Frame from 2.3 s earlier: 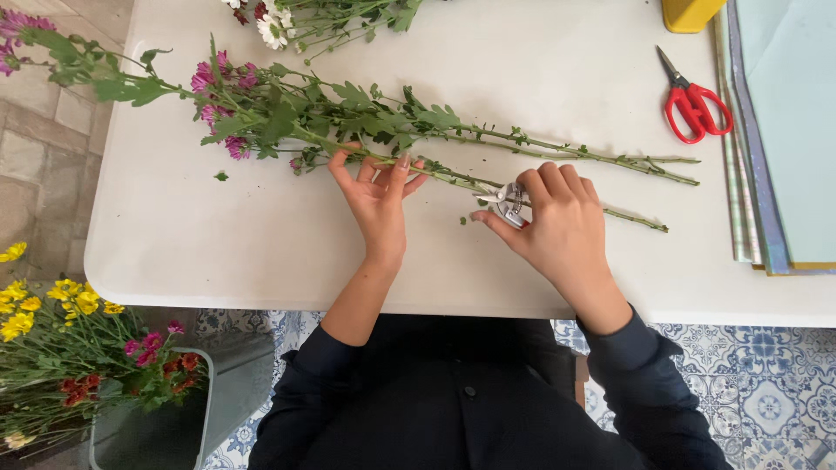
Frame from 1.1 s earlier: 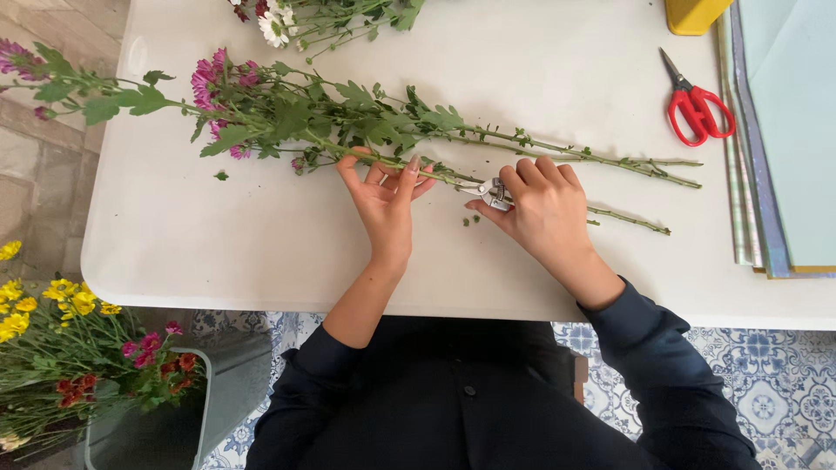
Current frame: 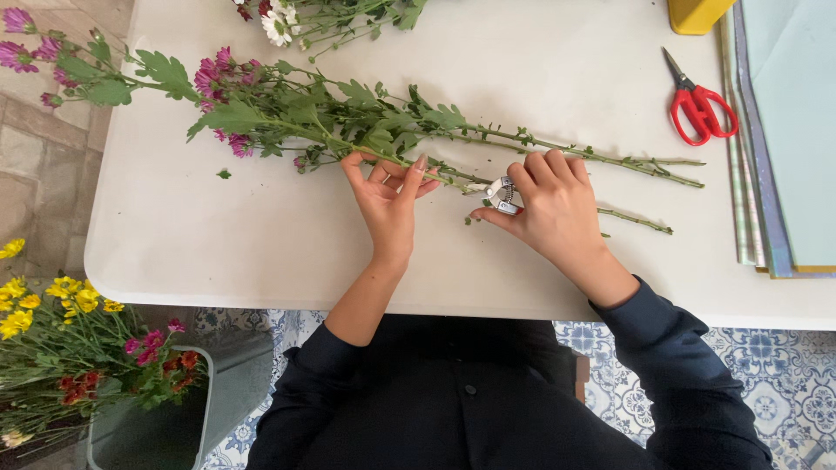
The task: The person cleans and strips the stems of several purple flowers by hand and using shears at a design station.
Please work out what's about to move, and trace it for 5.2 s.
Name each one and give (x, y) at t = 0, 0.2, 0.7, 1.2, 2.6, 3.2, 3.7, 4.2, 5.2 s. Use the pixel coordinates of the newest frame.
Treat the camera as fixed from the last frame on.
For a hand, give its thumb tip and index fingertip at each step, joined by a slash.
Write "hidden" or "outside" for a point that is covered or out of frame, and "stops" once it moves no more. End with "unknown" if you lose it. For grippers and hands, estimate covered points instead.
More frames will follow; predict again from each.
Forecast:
long purple chrysanthemum stem: (320, 137) (319, 138) (322, 139) (324, 139) (342, 134) (333, 111) (333, 119) (336, 65) (330, 90)
silver pruning shears: (503, 195) (501, 194) (500, 193) (515, 189) (499, 193) (489, 174) (491, 179) (510, 169) (513, 171)
left hand: (420, 161)/(378, 153) (420, 161)/(378, 154) (417, 160)/(378, 154) (419, 162)/(380, 154) (429, 165)/(381, 141) (426, 147)/(378, 125) (425, 151)/(378, 130) (435, 120)/(396, 93) (412, 140)/(383, 107)
right hand: (481, 205)/(521, 187) (481, 204)/(520, 186) (479, 198)/(519, 189) (482, 209)/(520, 195) (474, 215)/(512, 182) (467, 185)/(504, 162) (468, 189)/(504, 178) (479, 182)/(512, 164) (484, 189)/(515, 161)

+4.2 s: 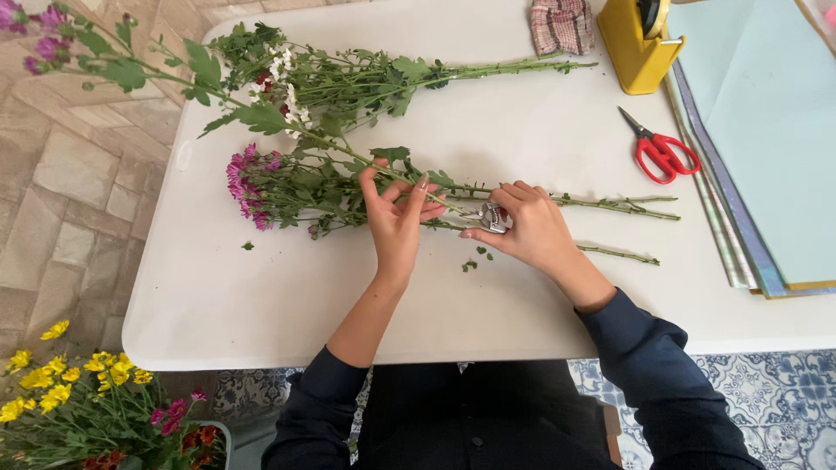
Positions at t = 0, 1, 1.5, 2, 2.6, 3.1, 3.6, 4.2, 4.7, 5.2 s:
long purple chrysanthemum stem: (337, 148) (334, 167) (332, 162) (329, 163) (334, 160) (338, 161) stops
left hand: (421, 182)/(387, 164) (405, 200)/(378, 176) (409, 198)/(381, 174) (408, 198)/(380, 177) (410, 200)/(384, 176) (418, 199)/(391, 175) stops
right hand: (467, 231)/(494, 213) (473, 237)/(497, 210) (463, 237)/(489, 213) (460, 235)/(493, 220) (462, 237)/(487, 215) (459, 233)/(485, 210) (455, 231)/(484, 212) (455, 229)/(488, 219) (457, 234)/(490, 224) (467, 231)/(472, 228)

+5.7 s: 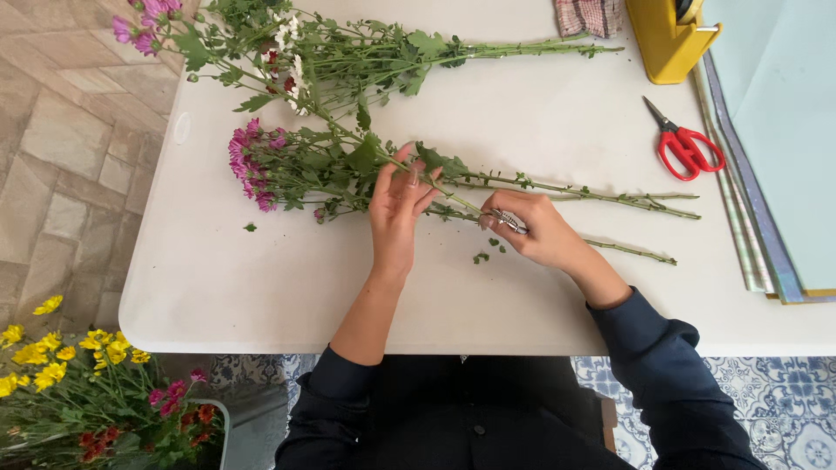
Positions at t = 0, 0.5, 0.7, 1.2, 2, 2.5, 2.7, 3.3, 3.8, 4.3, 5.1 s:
silver pruning shears: (508, 221) (513, 220) (512, 220) (499, 226) (512, 217) (511, 216) (511, 217) (497, 205) (488, 205) (486, 206) (504, 211)
right hand: (486, 219)/(489, 224) (486, 224)/(489, 230) (489, 222)/(491, 222) (491, 216)/(491, 211) (490, 220)/(491, 219) (488, 219)/(490, 217) (487, 219)/(489, 217) (472, 220)/(502, 192) (464, 220)/(495, 195) (463, 220)/(497, 204) (475, 237)/(503, 216)

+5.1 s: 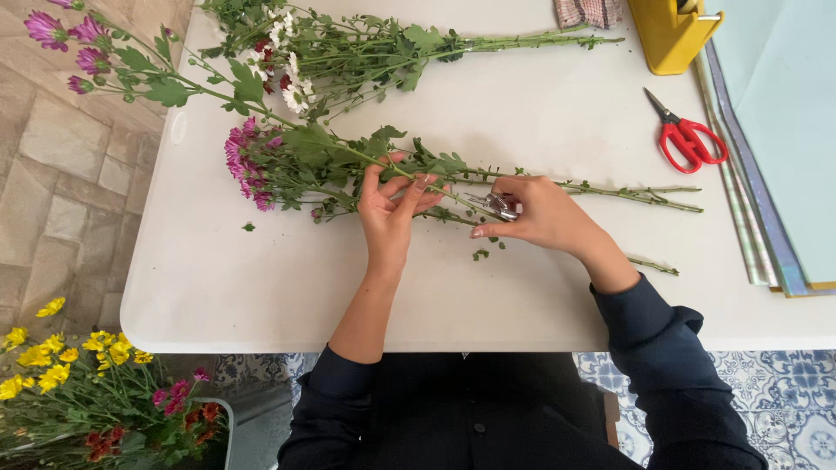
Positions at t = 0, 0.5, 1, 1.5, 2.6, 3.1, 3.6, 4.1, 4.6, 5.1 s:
silver pruning shears: (503, 206) (495, 202) (488, 202) (488, 202) (507, 194) (478, 213) (489, 199) (505, 197) (493, 203) (490, 204)
right hand: (473, 233)/(502, 212) (465, 224)/(502, 186) (465, 211)/(499, 190) (465, 212)/(501, 196) (483, 205)/(498, 187) (472, 202)/(469, 200) (474, 199)/(471, 199) (483, 210)/(498, 190) (465, 222)/(491, 194) (463, 217)/(494, 199)

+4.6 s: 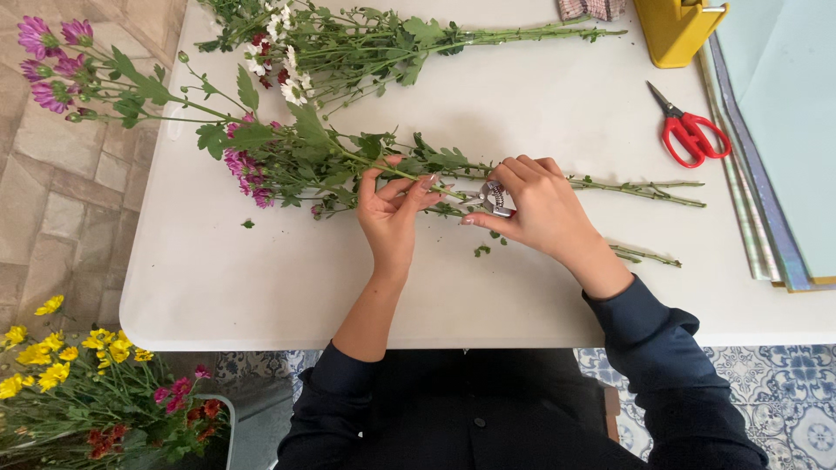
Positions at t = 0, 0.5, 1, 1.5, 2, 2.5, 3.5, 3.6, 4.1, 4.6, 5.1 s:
silver pruning shears: (495, 198) (492, 199) (491, 202) (506, 196) (525, 202) (504, 204) (497, 205) (498, 205) (505, 214) (521, 209) (515, 210)
left hand: (424, 180)/(399, 163) (424, 180)/(399, 163) (423, 181)/(399, 163) (425, 181)/(399, 165) (419, 178)/(393, 162) (413, 175)/(384, 158) (411, 174)/(383, 159) (411, 174)/(384, 159) (410, 172)/(385, 158) (399, 167)/(394, 150) (402, 165)/(400, 157)
right hand: (466, 217)/(493, 190) (465, 213)/(496, 194) (465, 214)/(504, 202) (476, 220)/(512, 196) (495, 234)/(525, 193) (475, 227)/(508, 192) (470, 222)/(512, 205) (473, 223)/(512, 207) (493, 214)/(497, 203) (511, 211)/(507, 206) (497, 216)/(504, 203)

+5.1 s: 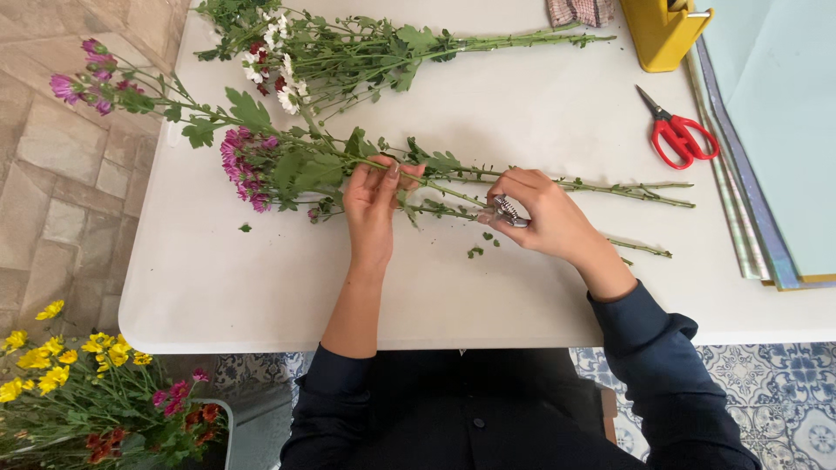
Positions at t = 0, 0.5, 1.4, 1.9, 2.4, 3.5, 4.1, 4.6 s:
silver pruning shears: (506, 211) (497, 197) (502, 181) (490, 187) (486, 186) (490, 178) (488, 186) (490, 187)
right hand: (487, 218)/(494, 205) (470, 219)/(498, 186) (474, 209)/(499, 172) (471, 204)/(492, 174) (468, 205)/(492, 174) (478, 195)/(494, 170) (471, 199)/(495, 172) (471, 199)/(506, 179)

